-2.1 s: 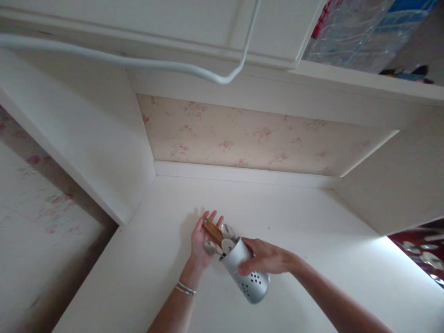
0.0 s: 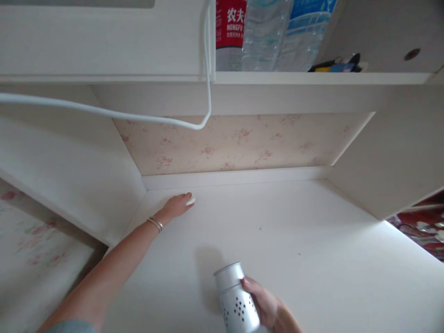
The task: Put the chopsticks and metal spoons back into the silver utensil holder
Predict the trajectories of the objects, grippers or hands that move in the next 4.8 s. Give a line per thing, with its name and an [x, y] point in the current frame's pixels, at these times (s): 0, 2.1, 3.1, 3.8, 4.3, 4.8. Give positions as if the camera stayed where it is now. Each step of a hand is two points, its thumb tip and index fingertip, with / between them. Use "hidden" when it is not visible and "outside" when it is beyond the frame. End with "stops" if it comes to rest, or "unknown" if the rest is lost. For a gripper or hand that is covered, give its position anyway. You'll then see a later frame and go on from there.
silver perforated utensil holder: [237, 300] [233, 297] [229, 300] [224, 280] [216, 194] [213, 186]
bunch of chopsticks and spoons: [187, 201] hidden [171, 212] [168, 208] stops
right hand: [244, 281]/[226, 284] [242, 283]/[225, 276] [239, 289]/[223, 278] [231, 276]/[223, 259] [211, 198]/[219, 187] [211, 194]/[225, 182]

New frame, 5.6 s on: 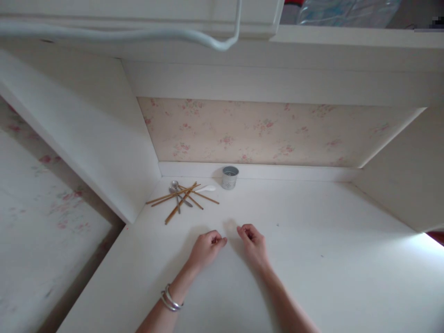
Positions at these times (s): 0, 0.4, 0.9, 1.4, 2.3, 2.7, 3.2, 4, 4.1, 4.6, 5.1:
silver perforated utensil holder: [230, 178] [230, 178] [230, 178] [230, 178] [230, 178] [230, 178] [228, 179] [227, 180] [225, 186] [238, 234] [240, 238]
bunch of chopsticks and spoons: [182, 196] [182, 196] [182, 196] [185, 194] [180, 220] [171, 247] [177, 240] stops
left hand: [226, 239]/[220, 248] [226, 239]/[221, 250] [214, 211]/[212, 210] [203, 189]/[199, 183] [197, 218]/[200, 212] [193, 247]/[195, 233] [210, 259]/[214, 256] [227, 282]/[229, 286] [227, 281]/[229, 285] [225, 276]/[228, 279] [219, 267]/[220, 268]
right hand: [238, 228]/[239, 235] [235, 235]/[235, 241] [237, 230]/[237, 236] [238, 229]/[238, 236] [239, 230]/[239, 237] [233, 235]/[233, 239] [228, 192]/[233, 176] [229, 185]/[231, 183] [230, 189]/[231, 187] [247, 246]/[244, 239] [254, 261]/[250, 243]

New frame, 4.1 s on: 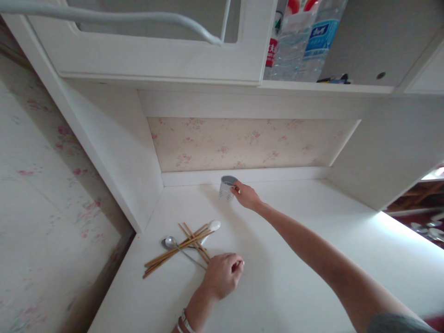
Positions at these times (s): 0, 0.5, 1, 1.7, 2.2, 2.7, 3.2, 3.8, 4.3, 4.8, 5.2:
silver perforated utensil holder: [228, 188] [245, 226] [248, 229] stops
wooden chopstick: hidden hidden hidden hidden hidden [205, 233] [188, 225] [181, 216] [244, 188] [257, 204] [255, 207]
left hand: [242, 264]/[243, 268] [240, 259]/[242, 264] [234, 252]/[234, 256] [178, 249]/[175, 246] [190, 245]/[190, 244] [189, 237]/[189, 241] [178, 234]/[187, 225] [170, 227]/[176, 216] [238, 197]/[232, 192] [252, 206]/[250, 206] [251, 209]/[251, 212]
right hand: [233, 189]/[233, 188] [254, 231]/[251, 227] [261, 242]/[256, 229] [269, 238]/[266, 233] [268, 239]/[265, 235] [269, 239]/[265, 236] [269, 238]/[265, 236] [268, 239]/[264, 237] [268, 239]/[265, 236] stops

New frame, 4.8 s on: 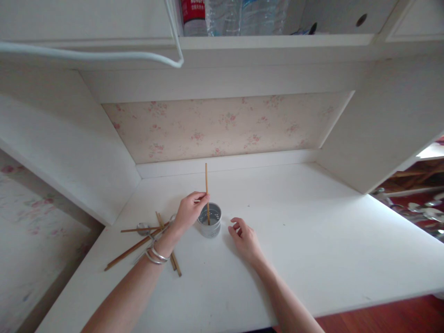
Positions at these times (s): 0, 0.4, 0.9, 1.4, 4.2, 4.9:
wooden chopstick: [207, 194] [209, 198] [206, 205] stops
wooden chopstick: [149, 228] [149, 228] [149, 228] [149, 228] [189, 183] [213, 200]
left hand: [209, 196]/[210, 197] [211, 200]/[213, 202] [193, 204]/[196, 201] [211, 243]/[209, 250] [211, 242]/[205, 219] [214, 243]/[207, 218]
right hand: [231, 227]/[230, 223] [231, 228]/[230, 222] [232, 227]/[231, 223] [230, 237]/[232, 236] [184, 194]/[184, 186] [211, 204]/[210, 205]

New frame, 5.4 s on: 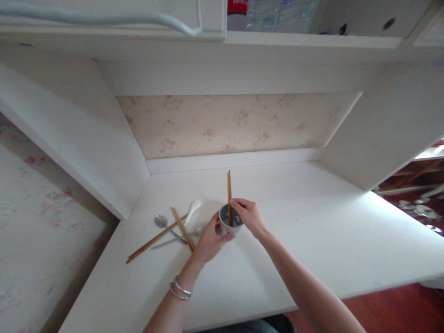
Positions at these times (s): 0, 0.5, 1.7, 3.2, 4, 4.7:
wooden chopstick: [182, 230] [182, 230] [182, 230] [181, 204] [226, 190] [231, 199]
left hand: [235, 235]/[227, 212] [234, 235]/[227, 211] [226, 233]/[223, 214] [183, 198]/[181, 206] [227, 187]/[226, 187] [231, 200]/[231, 204]
right hand: [232, 200]/[228, 203] [233, 202]/[228, 204] [226, 234]/[230, 209] stops

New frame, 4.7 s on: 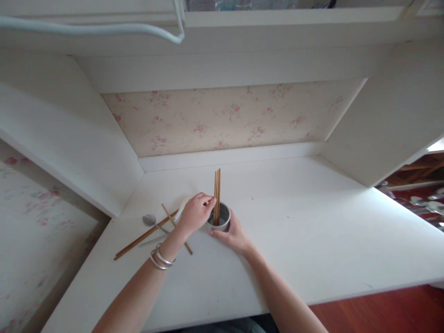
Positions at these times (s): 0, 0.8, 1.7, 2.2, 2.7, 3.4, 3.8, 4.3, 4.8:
wooden chopstick: [177, 228] [177, 228] [170, 214] [165, 206] [210, 176] [223, 200] stops
left hand: [215, 198]/[217, 203] [225, 231]/[214, 206] [225, 234]/[216, 209] [227, 235]/[217, 209] [227, 237]/[217, 209] [229, 237]/[216, 209] [229, 238]/[220, 210] [165, 230]/[165, 228] [146, 235]/[145, 238]
right hand: [211, 233]/[218, 205] [226, 233]/[237, 206] unknown

